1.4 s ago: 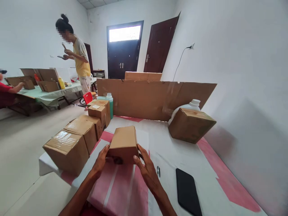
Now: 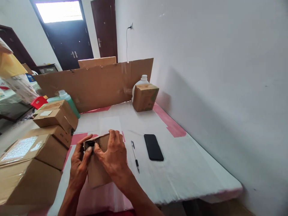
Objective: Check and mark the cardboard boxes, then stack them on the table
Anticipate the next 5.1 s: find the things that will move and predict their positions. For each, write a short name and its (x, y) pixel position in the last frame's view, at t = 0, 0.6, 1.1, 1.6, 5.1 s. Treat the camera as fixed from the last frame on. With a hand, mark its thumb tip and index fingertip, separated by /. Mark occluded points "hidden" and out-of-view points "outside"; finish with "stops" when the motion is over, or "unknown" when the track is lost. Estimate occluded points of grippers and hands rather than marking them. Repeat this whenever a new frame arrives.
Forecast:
small plain cardboard box: (100, 161) (107, 160) (106, 164) (107, 164) (101, 148)
black smartphone: (153, 147) (153, 147) (153, 147) (153, 147) (144, 149)
black and clear pen: (135, 157) (136, 151) (121, 144) (120, 141) (114, 166)
left hand: (90, 146)/(91, 137) (96, 147)/(95, 138) (100, 154)/(94, 142) (101, 156)/(95, 142) (92, 139)/(92, 135)
right hand: (97, 143)/(105, 132) (135, 153)/(137, 160) (111, 145)/(110, 146) (112, 140)/(112, 141) (148, 139)/(145, 145)

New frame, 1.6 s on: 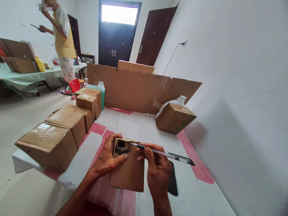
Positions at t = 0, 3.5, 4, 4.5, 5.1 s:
small plain cardboard box: (128, 164) (131, 153) (126, 146) (133, 148) (129, 149)
black smartphone: (173, 179) (165, 170) (167, 179) (170, 181) (170, 181)
black and clear pen: (162, 154) (150, 174) stops
left hand: (125, 155)/(121, 139) (121, 135)/(119, 130) (120, 124)/(121, 127) unknown
right hand: (147, 147)/(144, 147) (173, 163)/(163, 166) (174, 177)/(171, 180) (130, 159)/(131, 151) (138, 151)/(126, 154)

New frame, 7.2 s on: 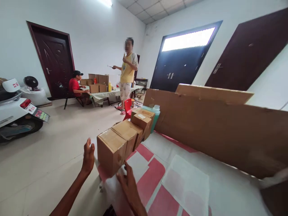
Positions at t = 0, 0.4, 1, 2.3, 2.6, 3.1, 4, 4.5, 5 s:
taped cardboard box with torn corner: (111, 151) (131, 171) (167, 175) (199, 178) (201, 171) (185, 193) (182, 191) (186, 196) (189, 199)
left hand: (93, 145)/(92, 140) (112, 187)/(113, 174) (144, 173)/(144, 166) (170, 157)/(174, 153) (180, 163)/(182, 153) (172, 162)/(170, 161) (181, 166)/(176, 158) (207, 208)/(191, 166) (209, 210)/(198, 176)
right hand: (118, 174)/(123, 162) (143, 194)/(144, 181) (186, 215)/(185, 199) (223, 195)/(211, 186) (232, 188)/(214, 181) (215, 190)/(210, 178) (194, 179)/(199, 173) outside (226, 201)/(222, 200)

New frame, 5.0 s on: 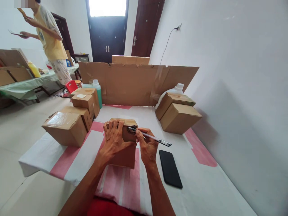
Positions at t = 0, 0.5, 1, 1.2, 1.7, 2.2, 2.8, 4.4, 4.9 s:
taped cardboard box with torn corner: (122, 143) (121, 143) (122, 143) (123, 141) (122, 143) (122, 145) (113, 143) (122, 137) (119, 143)
black smartphone: (171, 169) (171, 169) (171, 169) (169, 161) (168, 167) (156, 152) (135, 143) (164, 162) (166, 165)
black and clear pen: (151, 137) (163, 139) (143, 159) stops
left hand: (134, 140)/(126, 124) (133, 140)/(125, 123) (133, 142)/(123, 123) (133, 141)/(123, 122) (134, 142)/(123, 124) (131, 141)/(122, 125) (119, 132)/(123, 126) (120, 119)/(116, 114) (95, 148)/(107, 142)
right hand: (136, 130)/(136, 131) (150, 133)/(148, 136) (142, 162)/(146, 166) (156, 161)/(163, 164) (163, 166)/(168, 168) (165, 143)/(146, 139) (138, 134)/(127, 133) (172, 159)/(170, 163) unknown

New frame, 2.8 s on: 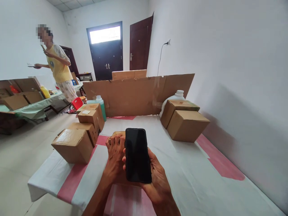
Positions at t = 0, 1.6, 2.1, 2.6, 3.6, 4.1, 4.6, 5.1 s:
taped cardboard box with torn corner: (119, 157) (128, 151) (126, 157) (123, 155) (206, 140) (204, 140) (202, 139) (200, 139)
cardboard box with white label: (72, 145) (72, 145) (72, 145) (72, 145) (72, 145) (72, 145) (83, 151) (119, 147)
black smartphone: (138, 155) (179, 178) (182, 181) stops
left hand: (124, 146)/(128, 139) (124, 132)/(120, 127) (102, 165)/(114, 158) (112, 165)/(112, 154) (207, 157)/(184, 141) (69, 154)/(51, 151) (76, 170)/(75, 166) (112, 180)/(104, 161)
right hand: (143, 147)/(131, 147) (187, 174)/(186, 179) unknown

